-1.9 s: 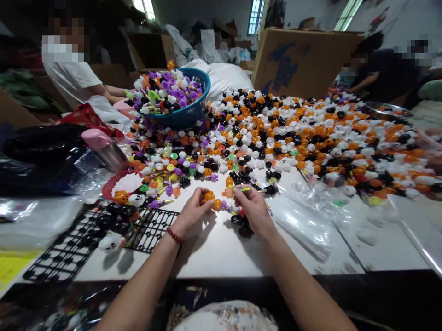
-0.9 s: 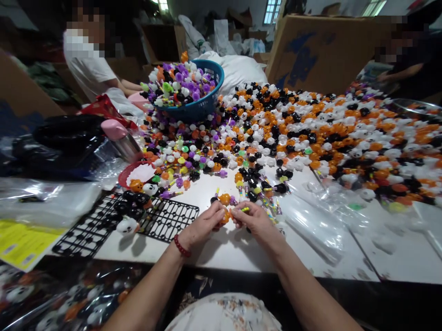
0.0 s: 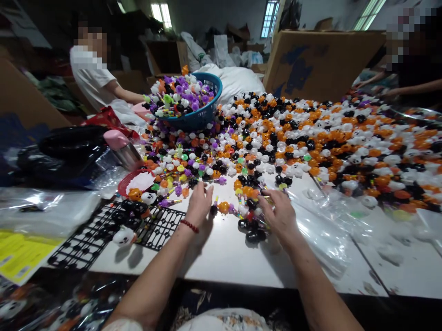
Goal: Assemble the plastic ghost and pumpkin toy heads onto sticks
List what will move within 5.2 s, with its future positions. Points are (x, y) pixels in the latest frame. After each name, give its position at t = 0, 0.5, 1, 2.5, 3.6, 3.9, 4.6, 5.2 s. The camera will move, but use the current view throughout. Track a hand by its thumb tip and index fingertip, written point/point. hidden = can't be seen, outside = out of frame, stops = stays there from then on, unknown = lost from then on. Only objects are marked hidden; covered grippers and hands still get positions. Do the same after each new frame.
black toy head: hidden (204, 191) (210, 206) (229, 209) hidden hidden hidden hidden
stick with purple collar: (220, 181) (226, 190) (234, 202) (241, 210) hidden hidden hidden hidden
black toy head: hidden hidden hidden hidden hidden (196, 193) (218, 215) (223, 226)
stick with white collar: hidden hidden hidden hidden hidden (224, 208) (235, 214) (235, 225)
left hand: (212, 188)/(211, 188) (209, 194)/(205, 193) (208, 195)/(212, 201) (219, 201)/(224, 212) (208, 198)/(207, 194) (205, 199)/(205, 199) (224, 221)/(226, 209) (222, 211)/(228, 222)
right hand: (257, 197)/(258, 195) (220, 184)/(218, 182) (230, 200)/(230, 197) (244, 210)/(242, 210) (225, 200)/(218, 187) (230, 212)/(224, 210) (242, 219)/(236, 211) (240, 227)/(234, 224)

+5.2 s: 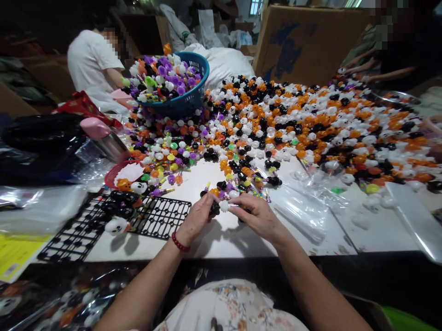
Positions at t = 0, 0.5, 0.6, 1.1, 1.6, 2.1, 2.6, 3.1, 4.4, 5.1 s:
black toy head: (214, 208) (219, 211) (220, 212) (225, 208) hidden hidden hidden hidden hidden hidden
orange pumpkin head: hidden hidden hidden hidden hidden (207, 177) (199, 178) (206, 180) (209, 181) (214, 188)
left hand: (213, 194)/(220, 205) (221, 194)/(222, 210) (218, 194)/(221, 209) (220, 192)/(225, 206) (226, 165)/(227, 164) (205, 174)/(206, 169) (194, 172)/(201, 173) (203, 172)/(206, 178) (206, 173)/(211, 180) (214, 178)/(212, 188)
right hand: (230, 207)/(225, 205) (230, 214)/(228, 218) (230, 213)/(228, 216) (238, 206)/(234, 212) (246, 196)/(241, 189) (222, 159)/(218, 160) (209, 159)/(205, 152) (218, 182)/(211, 174) (223, 179)/(220, 177) (220, 187)/(216, 187)

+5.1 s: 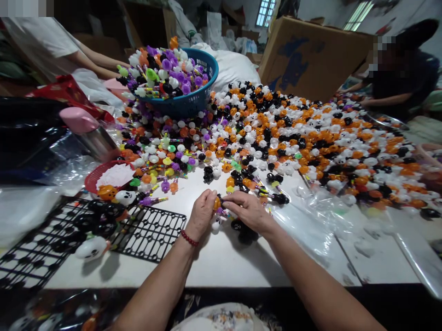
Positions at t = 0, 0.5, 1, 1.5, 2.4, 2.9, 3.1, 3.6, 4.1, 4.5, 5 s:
orange pumpkin head: (216, 203) (215, 201) (243, 178) hidden hidden hidden hidden hidden hidden hidden hidden
stick with black collar: (222, 200) (223, 201) (252, 181) hidden hidden hidden hidden hidden hidden hidden hidden
white ghost head: (215, 225) (215, 225) (215, 225) (211, 216) (203, 200) (209, 203) (207, 209) (231, 185) hidden hidden hidden
stick with green collar: (236, 165) (236, 165) (236, 165) (231, 173) (218, 190) (220, 201) (217, 207) (241, 186) hidden hidden hidden
white ghost head: hidden hidden hidden hidden (204, 182) (204, 182) (204, 182) (204, 182) (206, 176) (207, 172) (224, 182)
right hand: (223, 203)/(219, 204) (223, 204)/(223, 203) (254, 187)/(251, 184) (227, 173)/(224, 172) (222, 186)/(228, 187) (221, 201)/(224, 202) (217, 206)/(219, 207) (244, 188)/(242, 191) (231, 165)/(225, 162) (222, 169)/(220, 164) (241, 184)/(234, 183)

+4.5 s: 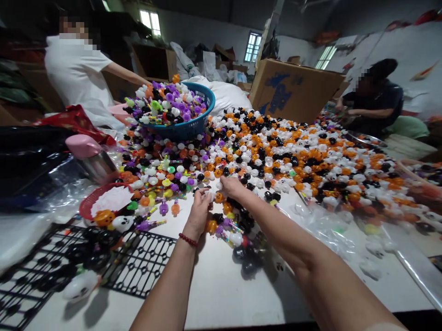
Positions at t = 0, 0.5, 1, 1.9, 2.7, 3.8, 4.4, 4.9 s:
white ghost head: (208, 194) (224, 204) (229, 209) hidden hidden hidden hidden hidden
black toy head: (198, 193) (198, 193) (198, 193) (197, 195) (217, 200) (248, 188) hidden hidden
yellow stick with orange collar: hidden hidden hidden hidden (235, 206) (256, 190) hidden hidden
left hand: (211, 193)/(210, 191) (222, 198)/(229, 199) (226, 200)/(226, 209) (205, 204)/(204, 194) (216, 191)/(217, 195) unknown
right hand: (221, 189)/(220, 184) (241, 205)/(235, 204) (236, 210)/(234, 211) (238, 184)/(237, 181) (237, 207)/(239, 205) (257, 192)/(255, 193) (228, 188)/(226, 184) (210, 187)/(209, 183)

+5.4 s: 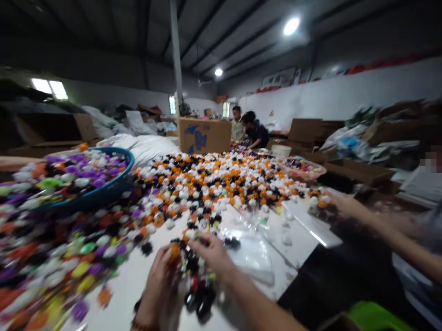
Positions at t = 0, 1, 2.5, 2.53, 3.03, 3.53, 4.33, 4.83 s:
orange pumpkin head: hidden (206, 302) (201, 245) (201, 245) hidden hidden hidden hidden
stick with green collar: (195, 240) (219, 286) (210, 246) (211, 247) hidden hidden hidden hidden
stick with orange collar: (104, 296) (104, 296) hidden hidden (156, 301) (165, 316) (190, 278) (207, 287)
stick with purple collar: (79, 310) (79, 310) (79, 310) (79, 310) (79, 310) (79, 310) (157, 293) (195, 285)
black toy head: hidden hidden (145, 258) (145, 258) (145, 258) (145, 258) (145, 258) (156, 263)
right hand: (189, 243)/(192, 247) (220, 286)/(220, 281) (211, 255)/(213, 238) (209, 258)/(210, 240) (174, 314)/(153, 302) outside (176, 291)/(177, 304) (190, 293)/(189, 285)

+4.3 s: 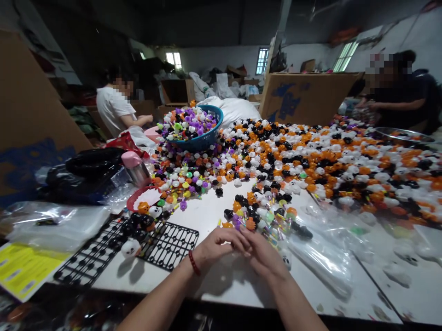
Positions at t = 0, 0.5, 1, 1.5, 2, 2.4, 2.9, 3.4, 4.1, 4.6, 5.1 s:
stick with orange collar: (250, 224) (270, 234) (275, 234) (276, 248) (276, 248) (270, 243) (278, 225) (277, 213) (267, 227) (269, 233) hidden
stick with purple collar: (223, 221) (250, 232) (246, 229) (249, 236) (253, 241) (250, 238) hidden hidden hidden hidden hidden
black toy head: (219, 192) (226, 199) (237, 209) (246, 226) (249, 232) (248, 235) hidden hidden hidden hidden hidden
white ghost head: hidden hidden hidden hidden hidden hidden (239, 181) (241, 195) (245, 228) hidden hidden
left hand: (239, 249)/(243, 257) (227, 189)/(225, 186) (236, 204)/(237, 206) (246, 219)/(248, 218) (247, 227)/(248, 226) (249, 234)/(248, 232) (241, 186)/(241, 183) (242, 180)/(238, 183) (244, 203)/(248, 216) unknown
right hand: (242, 225)/(239, 234) (253, 234)/(250, 229) (254, 235)/(255, 244) (255, 245)/(263, 259) (255, 245)/(256, 256) (251, 244)/(252, 254) (277, 232)/(269, 216) (268, 226)/(260, 222) (262, 235)/(253, 234) (260, 237)/(255, 244) (255, 234)/(249, 241)

